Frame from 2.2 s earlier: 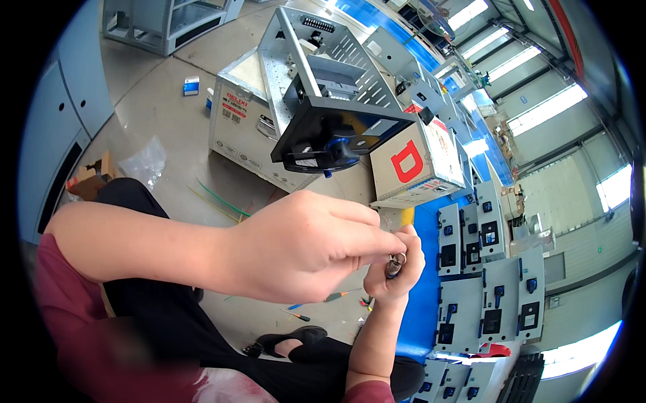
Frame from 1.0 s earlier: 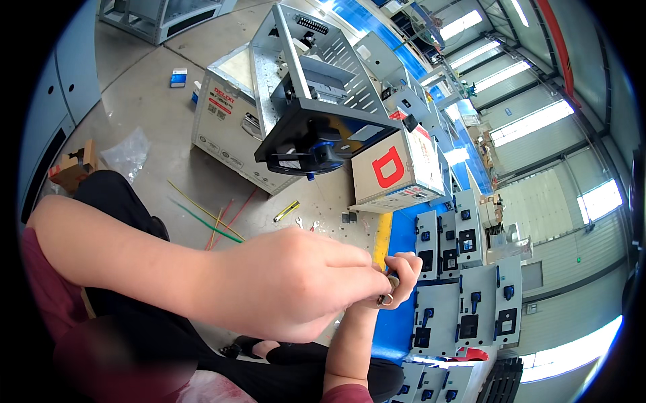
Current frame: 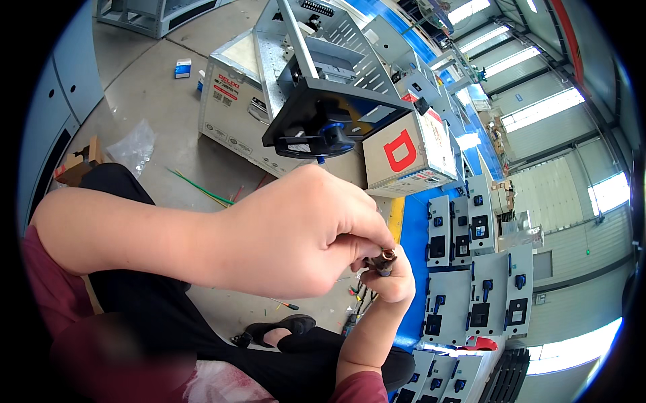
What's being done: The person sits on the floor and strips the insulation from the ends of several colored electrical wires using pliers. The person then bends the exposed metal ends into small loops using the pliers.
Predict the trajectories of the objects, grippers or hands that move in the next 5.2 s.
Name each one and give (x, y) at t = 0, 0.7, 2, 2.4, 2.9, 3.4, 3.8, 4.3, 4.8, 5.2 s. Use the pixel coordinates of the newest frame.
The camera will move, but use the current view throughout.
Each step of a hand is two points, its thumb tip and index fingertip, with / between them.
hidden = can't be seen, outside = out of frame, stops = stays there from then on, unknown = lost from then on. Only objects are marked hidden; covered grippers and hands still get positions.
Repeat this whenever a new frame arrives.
black-and-blue needle-nose pliers: (382, 265) (384, 224) (372, 210) (378, 206) (375, 213) (383, 225) (387, 237) (431, 262) (434, 285) (431, 259)
green insulated wire: (202, 189) (301, 205) hidden (294, 178) (264, 220) (270, 223) (201, 253) (240, 211) (283, 168) (391, 226)
left hand: (356, 247)/(386, 247) (363, 175)/(365, 174) (355, 189)/(357, 190) (363, 165)/(365, 160) (364, 177)/(368, 174) (378, 203)/(384, 198) (374, 225)/(390, 219) (403, 232)/(424, 228) (413, 244)/(439, 251) (396, 235)/(404, 225)
right hand: (371, 283)/(348, 254) (366, 262)/(358, 225) (378, 232)/(386, 209) (369, 225)/(375, 193) (367, 237)/(369, 204) (373, 240)/(375, 208) (379, 256)/(373, 224) (424, 282)/(417, 263) (423, 309)/(422, 294) (415, 277)/(421, 245)

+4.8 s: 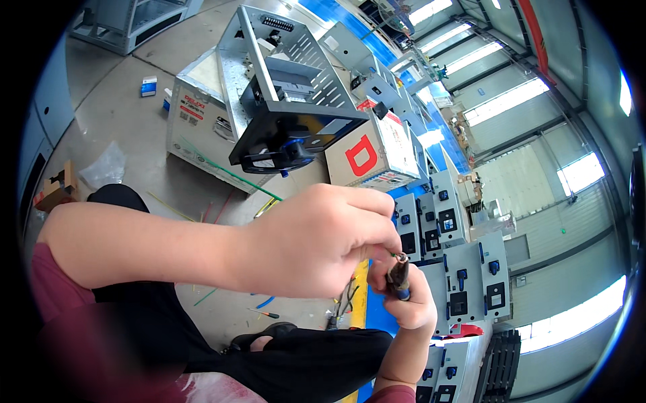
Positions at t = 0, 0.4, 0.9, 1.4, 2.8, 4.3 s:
black-and-blue needle-nose pliers: (399, 279) (396, 254) (386, 243) (388, 247) (371, 232) (250, 296)
green insulated wire: (247, 182) (362, 228) (299, 265) (308, 243) (286, 259) (220, 268)
green insulated wire: (205, 297) (205, 297) (205, 297) (205, 297) (205, 297) (234, 279)
left hand: (367, 245)/(390, 249) (352, 238)/(359, 229) (362, 217)/(355, 214) (358, 227)/(354, 216) (345, 205)/(336, 201) outside/(300, 393)
right hand: (390, 301)/(387, 288) (381, 273)/(382, 244) (374, 265)/(379, 234) (375, 268)/(384, 239) (358, 248)/(361, 231) (231, 275)/(232, 282)

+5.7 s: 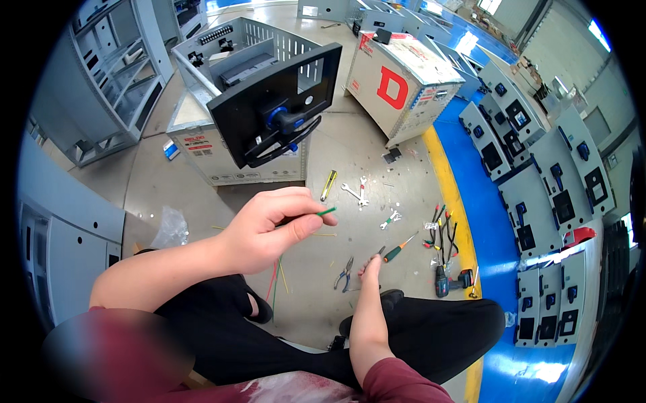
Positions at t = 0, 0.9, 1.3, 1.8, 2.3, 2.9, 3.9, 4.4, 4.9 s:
black-and-blue needle-nose pliers: (344, 274) (344, 274) (344, 274) (344, 274) (344, 274) (344, 274) (344, 274) (344, 274) (358, 261)
blue-handled cutting pliers: (373, 262) (249, 223) (192, 246) (164, 264) (182, 260) (220, 257) (348, 226) (361, 274) (382, 293)
green insulated wire: (308, 217) (195, 220) (194, 226) (195, 236) (191, 238) (204, 247) (199, 201) (192, 224) (203, 232)
left hand: (320, 222)/(334, 215) (277, 228)/(285, 215) (274, 237)/(277, 225) (282, 249)/(279, 237) (274, 248)/(274, 236) (286, 257)/(290, 247) (303, 237)/(271, 223) (276, 233)/(278, 228) (309, 220)/(313, 215)
right hand: (373, 255)/(366, 258) (301, 229)/(317, 189) (300, 235)/(312, 192) (304, 239)/(309, 200) (303, 228)/(309, 202) (295, 216)/(313, 206) (380, 200)/(375, 198) (352, 268)/(370, 268) (350, 255)/(347, 250)

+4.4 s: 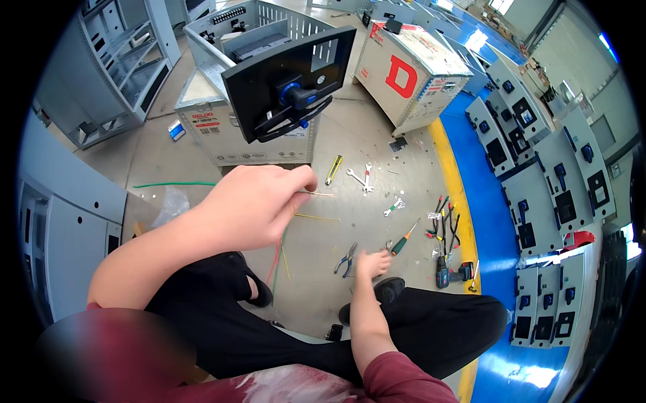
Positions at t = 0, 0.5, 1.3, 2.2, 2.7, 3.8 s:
black-and-blue needle-nose pliers: (346, 261) (376, 247) (300, 195) (323, 244) (163, 236) (494, 237)
blue-handled cutting pliers: (382, 254) (409, 271) stops
green insulated wire: (210, 184) (223, 191) (312, 166) (214, 170) (176, 154) (359, 235)
left hand: (301, 198)/(304, 194) (341, 185)/(345, 181) (313, 176)/(326, 166) (300, 231)/(336, 222) (297, 215)/(306, 190) (353, 185)/(358, 194)
right hand: (365, 252)/(383, 254) (365, 238)/(362, 233) (349, 219)/(347, 186) (354, 267)/(329, 241) (335, 240)/(312, 209) (411, 254)/(393, 224)

